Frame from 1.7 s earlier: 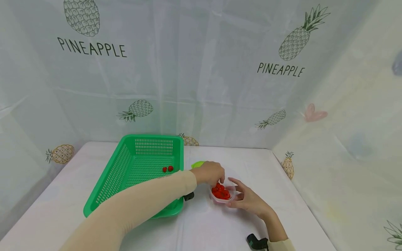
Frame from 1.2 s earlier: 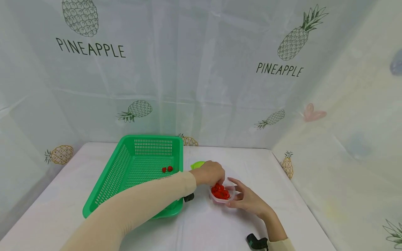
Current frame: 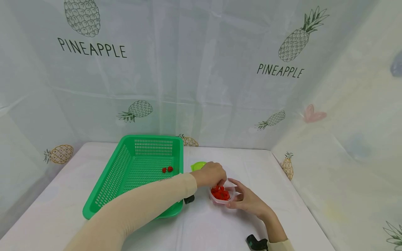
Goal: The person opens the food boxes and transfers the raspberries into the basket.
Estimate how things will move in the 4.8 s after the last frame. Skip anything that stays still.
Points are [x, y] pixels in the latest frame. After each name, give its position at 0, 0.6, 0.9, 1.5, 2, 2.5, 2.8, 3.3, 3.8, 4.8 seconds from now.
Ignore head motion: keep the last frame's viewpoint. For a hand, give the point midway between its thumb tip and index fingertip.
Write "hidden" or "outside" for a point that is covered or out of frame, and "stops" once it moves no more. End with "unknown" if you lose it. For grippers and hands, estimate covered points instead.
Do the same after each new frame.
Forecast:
red raspberry: [219, 187] [218, 171] [199, 152] [162, 155] [157, 167] [157, 170] stops
left hand: [219, 188] [221, 173] [200, 153] [162, 157] [157, 169] [157, 172] [160, 167] [185, 157] [222, 170] [226, 190]

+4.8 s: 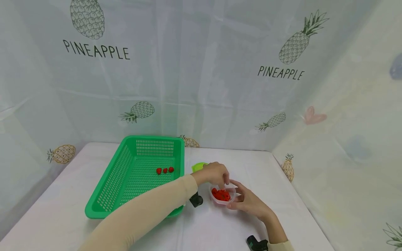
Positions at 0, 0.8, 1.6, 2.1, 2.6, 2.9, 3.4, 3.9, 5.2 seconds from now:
red raspberry: hidden hidden [226, 196] [222, 180] [196, 151] [175, 148] [155, 161] [153, 170] hidden
left hand: [227, 190] [227, 198] [228, 198] [222, 181] [196, 153] [174, 149] [155, 163] [151, 171] [206, 161]

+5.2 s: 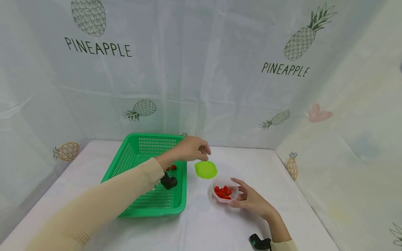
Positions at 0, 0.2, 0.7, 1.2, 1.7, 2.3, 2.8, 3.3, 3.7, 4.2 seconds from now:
red raspberry: hidden hidden hidden hidden hidden hidden [224, 191] [222, 181] [197, 157] [157, 158]
left hand: [209, 159] [224, 163] [227, 179] [226, 188] [225, 192] [225, 193] [225, 192] [224, 181] [198, 157] [156, 157]

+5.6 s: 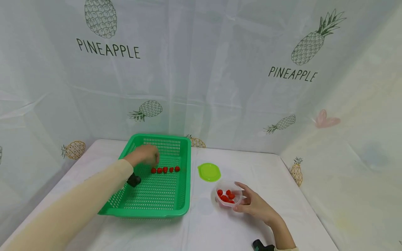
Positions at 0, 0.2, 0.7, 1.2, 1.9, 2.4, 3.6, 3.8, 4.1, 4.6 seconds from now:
red raspberry: hidden hidden hidden hidden hidden hidden [228, 196] [228, 192] [225, 176] [193, 152]
left hand: [155, 167] [163, 161] [193, 157] [222, 168] [231, 185] [229, 193] [227, 198] [227, 193] [225, 178] [192, 154]

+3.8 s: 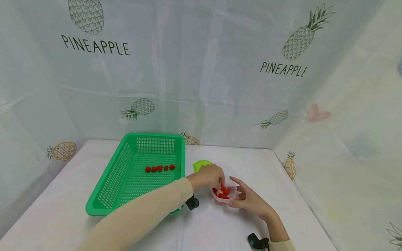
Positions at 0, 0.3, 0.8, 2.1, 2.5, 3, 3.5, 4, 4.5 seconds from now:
red raspberry: [222, 189] [218, 172] [186, 150] [142, 169] stops
left hand: [222, 190] [219, 175] [185, 152] [136, 172] [140, 169] [161, 157] [192, 160] [218, 172] [225, 186]

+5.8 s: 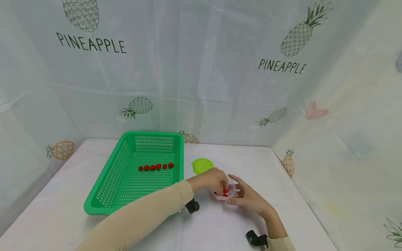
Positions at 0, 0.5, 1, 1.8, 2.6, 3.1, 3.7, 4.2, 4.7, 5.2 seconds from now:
red raspberry: hidden hidden [225, 192] [177, 156] [168, 171] [169, 173] stops
left hand: [225, 196] [226, 198] [226, 196] [176, 160] [166, 175] [168, 176] [173, 166] [197, 158] [225, 172] [225, 185]

